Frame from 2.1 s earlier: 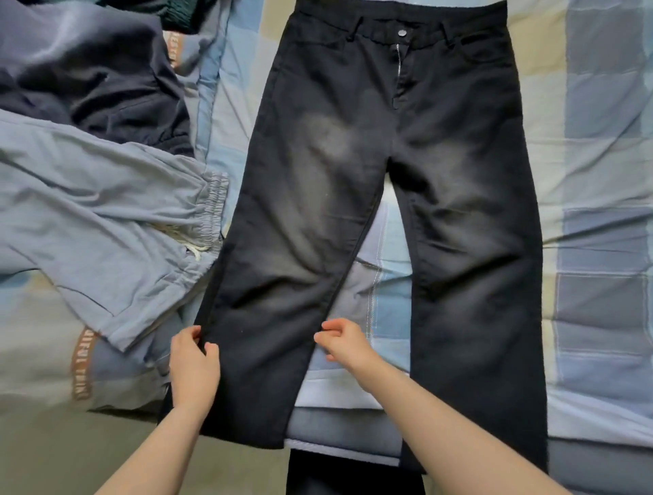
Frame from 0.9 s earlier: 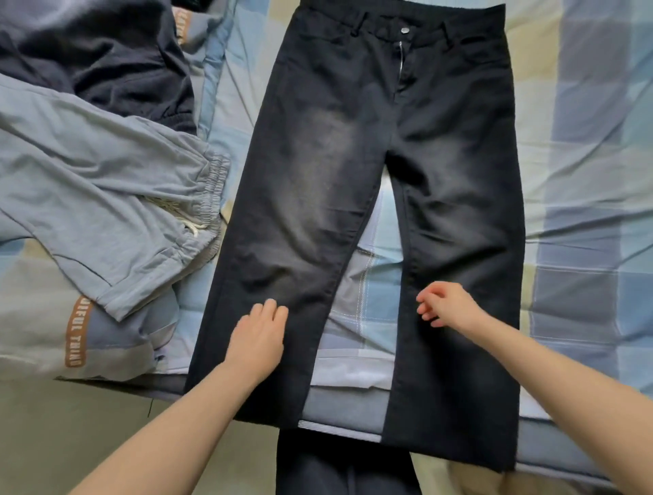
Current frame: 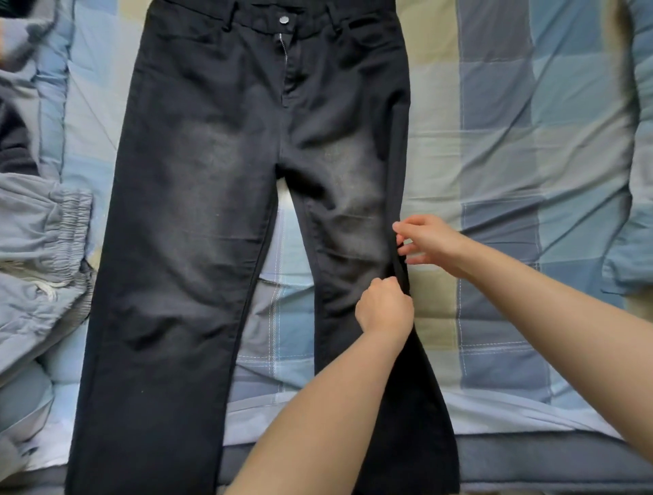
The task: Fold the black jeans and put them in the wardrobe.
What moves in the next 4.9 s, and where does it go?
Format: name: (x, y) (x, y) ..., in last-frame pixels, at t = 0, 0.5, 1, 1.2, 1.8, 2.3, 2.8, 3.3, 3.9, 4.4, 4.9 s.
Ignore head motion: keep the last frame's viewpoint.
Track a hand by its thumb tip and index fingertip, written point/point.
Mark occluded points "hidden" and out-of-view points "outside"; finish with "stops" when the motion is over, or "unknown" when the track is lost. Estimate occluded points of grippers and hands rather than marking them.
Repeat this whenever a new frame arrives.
black jeans: (270, 168) (270, 169) (227, 228) (228, 221) (249, 192) (239, 202) (230, 197) (250, 191) (236, 203) (230, 226) (216, 229)
left hand: (403, 294)/(394, 294) (336, 293)/(343, 307) (106, 310)/(101, 316) (119, 285)/(111, 286) (139, 180)/(130, 184) (127, 200)/(128, 196) (115, 191)/(125, 214) (139, 173)/(154, 181) (138, 186)/(143, 204) (129, 253)/(130, 266) (146, 329)/(143, 338)
right hand: (394, 224)/(394, 235) (354, 126)/(369, 118) (146, 130)/(171, 114) (160, 135)/(144, 101) (194, 48)/(173, 29) (174, 58)/(149, 13) (233, 24)/(268, 3) (258, 33)/(267, 32) (287, 166)/(287, 182) (272, 208)/(278, 208) (230, 360)/(258, 373)

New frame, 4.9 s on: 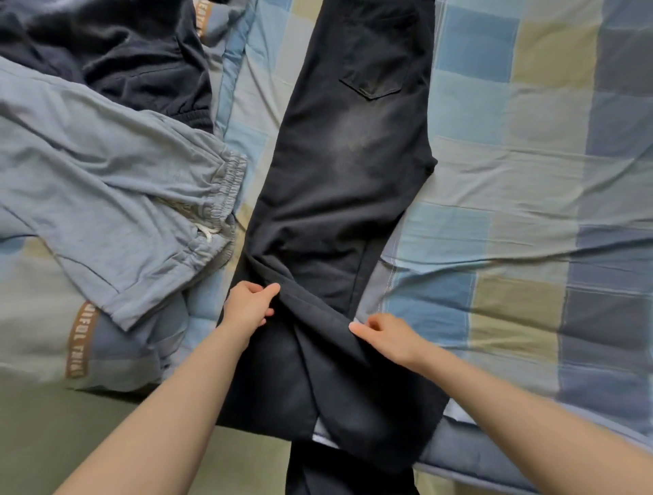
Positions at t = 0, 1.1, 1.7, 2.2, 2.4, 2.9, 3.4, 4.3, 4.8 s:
black jeans: (332, 209) (306, 239) (306, 254) (300, 266) (297, 273) (292, 287) (290, 291) (323, 212) (329, 197)
left hand: (276, 284)/(267, 292) (209, 421)/(211, 418) (189, 419)/(177, 421) (207, 408)/(205, 398) (214, 439)/(221, 417) (195, 439)/(202, 432) outside/(191, 445) (212, 213)/(225, 225) (245, 312)/(247, 309)
right hand: (351, 325)/(377, 341) (317, 379)/(323, 394) (320, 426)/(324, 427) (305, 435)/(326, 415) (299, 445)/(321, 415) (286, 466)/(283, 461) outside (448, 259)/(430, 255) (335, 351)/(338, 348)

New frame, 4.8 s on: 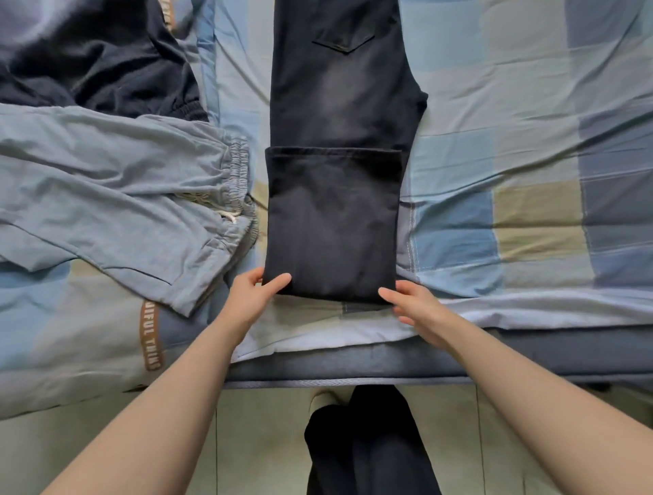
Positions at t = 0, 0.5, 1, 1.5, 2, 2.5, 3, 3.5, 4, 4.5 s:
black jeans: (337, 148) (336, 163) (361, 215) (369, 226) (371, 155) (366, 144) (349, 139) (358, 98) (354, 104) (353, 103)
left hand: (288, 275)/(288, 272) (273, 298)/(269, 312) (325, 407)/(316, 397) (339, 428)/(315, 365) (314, 312)/(319, 304) (330, 308)/(337, 304) (324, 297)/(335, 286) (289, 42)/(308, 52) (312, 156)/(303, 156) (327, 162)/(322, 167)
right hand: (379, 291)/(380, 290) (389, 297)/(382, 301) (445, 375)/(452, 384) (452, 385)/(469, 364) (474, 251)/(463, 256) (426, 149)/(442, 157) (385, 163)/(400, 173) (413, 134)/(403, 156) (407, 164)/(404, 153) (409, 142)/(399, 157)

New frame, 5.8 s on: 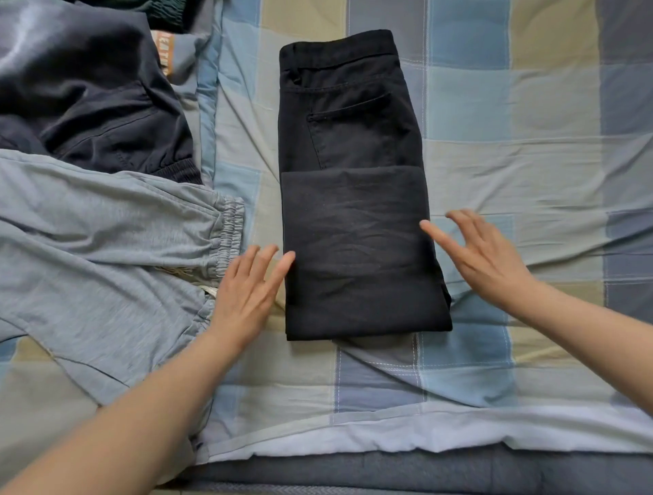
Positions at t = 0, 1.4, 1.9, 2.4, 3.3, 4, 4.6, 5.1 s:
black jeans: (355, 199) (377, 250) (368, 255) (374, 262) (385, 325) hidden hidden hidden
left hand: (261, 279)/(284, 253) (289, 285)/(297, 283) (307, 288)/(300, 276) (317, 272)/(304, 254) (317, 330)/(280, 294) unknown
right hand: (476, 248)/(434, 217) (456, 254)/(436, 274) (442, 241)/(439, 242) (441, 237)/(436, 223) (453, 322)/(464, 278) unknown

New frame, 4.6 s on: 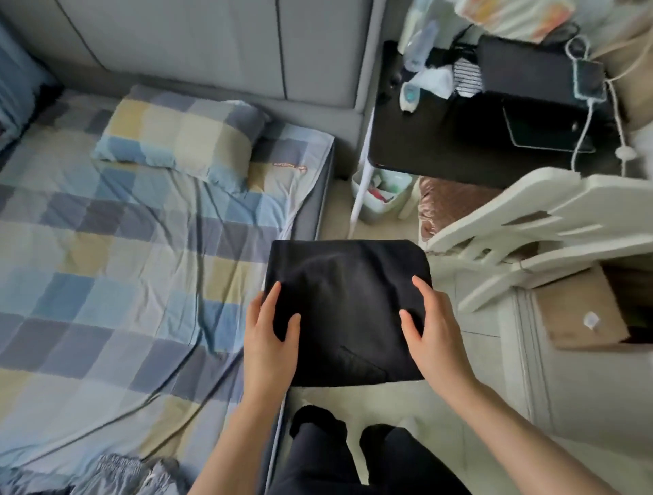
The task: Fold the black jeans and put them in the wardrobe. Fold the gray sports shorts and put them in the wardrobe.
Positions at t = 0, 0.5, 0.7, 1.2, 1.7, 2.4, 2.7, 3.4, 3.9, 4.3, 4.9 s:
black jeans: (347, 311) outside outside outside outside outside outside outside outside outside hidden
left hand: (296, 314)/(278, 281) (574, 353)/(576, 313) outside outside outside outside outside outside outside (554, 352)/(550, 345) outside
right hand: (403, 314)/(414, 279) outside outside outside outside outside outside outside outside (614, 339)/(598, 311) outside

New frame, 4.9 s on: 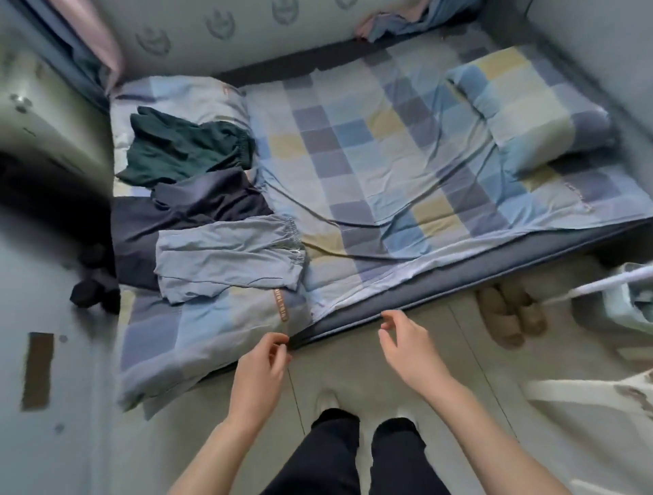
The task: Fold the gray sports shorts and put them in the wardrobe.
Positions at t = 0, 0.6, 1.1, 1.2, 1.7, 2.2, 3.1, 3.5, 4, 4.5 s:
light gray sports shorts: (230, 257) (230, 257) (230, 257) (230, 257) (225, 258) (208, 249) (346, 247) (389, 213) (425, 206) (426, 183)
left hand: (282, 349)/(292, 345) (278, 282)/(278, 279) (264, 278)/(272, 264) (267, 277)/(273, 273) (270, 285)/(272, 276) (252, 242)/(238, 240) (250, 231)/(263, 230) (301, 171)/(301, 173) (334, 169)/(332, 168) (348, 141)/(342, 135)
right hand: (382, 330)/(381, 315) (319, 250)/(317, 253) (301, 270)/(300, 274) (299, 276)/(298, 279) (282, 273)/(284, 271) (257, 257)/(246, 258) (413, 182)/(392, 184) (529, 170)/(513, 160) (579, 124)/(588, 130) (580, 106)/(601, 107)

